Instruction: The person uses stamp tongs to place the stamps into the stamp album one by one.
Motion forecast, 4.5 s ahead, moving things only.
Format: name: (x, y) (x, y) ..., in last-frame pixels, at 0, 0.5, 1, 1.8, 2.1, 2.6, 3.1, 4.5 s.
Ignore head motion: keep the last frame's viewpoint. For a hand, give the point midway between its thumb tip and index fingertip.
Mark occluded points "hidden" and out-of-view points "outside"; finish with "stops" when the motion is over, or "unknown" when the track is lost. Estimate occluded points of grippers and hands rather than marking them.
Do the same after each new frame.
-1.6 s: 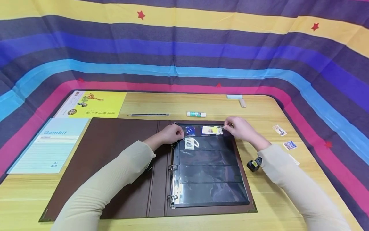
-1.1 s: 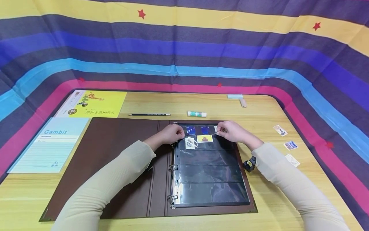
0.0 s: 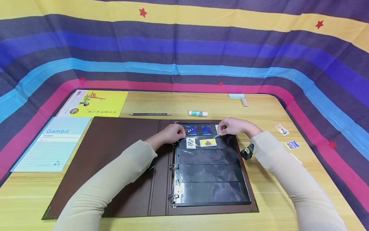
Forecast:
metal stamp tongs: (218, 135) (256, 119) (288, 132) (285, 134) (275, 130) (277, 124) (271, 125) (265, 121)
white stamp with colorful figure: (283, 130) (283, 130) (283, 130) (279, 130) (269, 128) (269, 128) (260, 125) (254, 122)
right hand: (222, 134) (259, 120) (291, 136) (289, 138) (279, 132) (282, 127) (276, 127) (270, 123)

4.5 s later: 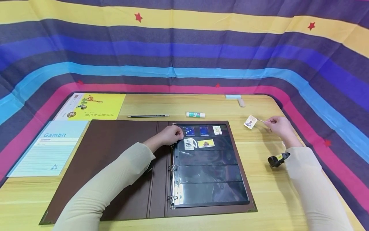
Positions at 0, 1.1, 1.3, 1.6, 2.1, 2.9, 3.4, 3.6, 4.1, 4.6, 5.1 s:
metal stamp tongs: (262, 121) (229, 123) (228, 126) (227, 130) (227, 133) (229, 132) (242, 133) (251, 136) (280, 143) (295, 159) (279, 151)
white stamp with colorful figure: (250, 122) (219, 129) (218, 133) (218, 137) (220, 142) stops
pale cream stamp: (289, 158) (289, 158) (289, 158) (289, 158) (289, 158) (289, 158) (289, 158) (289, 158) (289, 158) (290, 159) (272, 151)
left hand: (181, 138) (181, 138) (180, 139) (180, 138) (180, 139) (181, 137) (183, 151) stops
right hand: (267, 123) (233, 125) (231, 127) (231, 130) (230, 133) (232, 132) (245, 135) (254, 138) (286, 145) (299, 162) (284, 155)

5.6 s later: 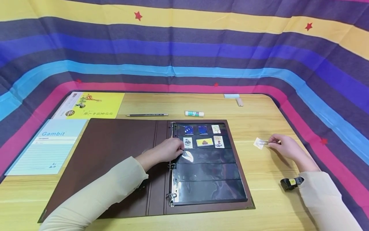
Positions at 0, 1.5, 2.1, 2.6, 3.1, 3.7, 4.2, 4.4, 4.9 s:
metal stamp tongs: (266, 142) (265, 141) (263, 141) (240, 130) (204, 137) (203, 146) stops
pale cream stamp: (259, 143) (254, 142) (254, 144) (229, 134) (195, 142) (194, 153) (192, 155) stops
right hand: (272, 144) (271, 142) (269, 141) (244, 131) (208, 136) (205, 147) stops

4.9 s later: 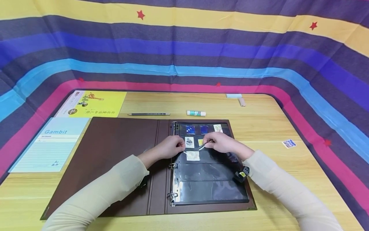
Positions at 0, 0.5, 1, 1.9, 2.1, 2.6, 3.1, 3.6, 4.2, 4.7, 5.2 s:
metal stamp tongs: (204, 146) (249, 133) (294, 146) (290, 145) (290, 146) (284, 137) (234, 131) (217, 141) (218, 147) (219, 145) hidden
blue and white stamp: (289, 144) (289, 144) (289, 144) (279, 143) (279, 143) (272, 138) (223, 134) (208, 147) (210, 155) stops
right hand: (205, 146) (252, 135) (295, 149) (295, 149) (295, 151) (290, 140) (239, 132) (221, 142) (221, 149) (223, 145) unknown

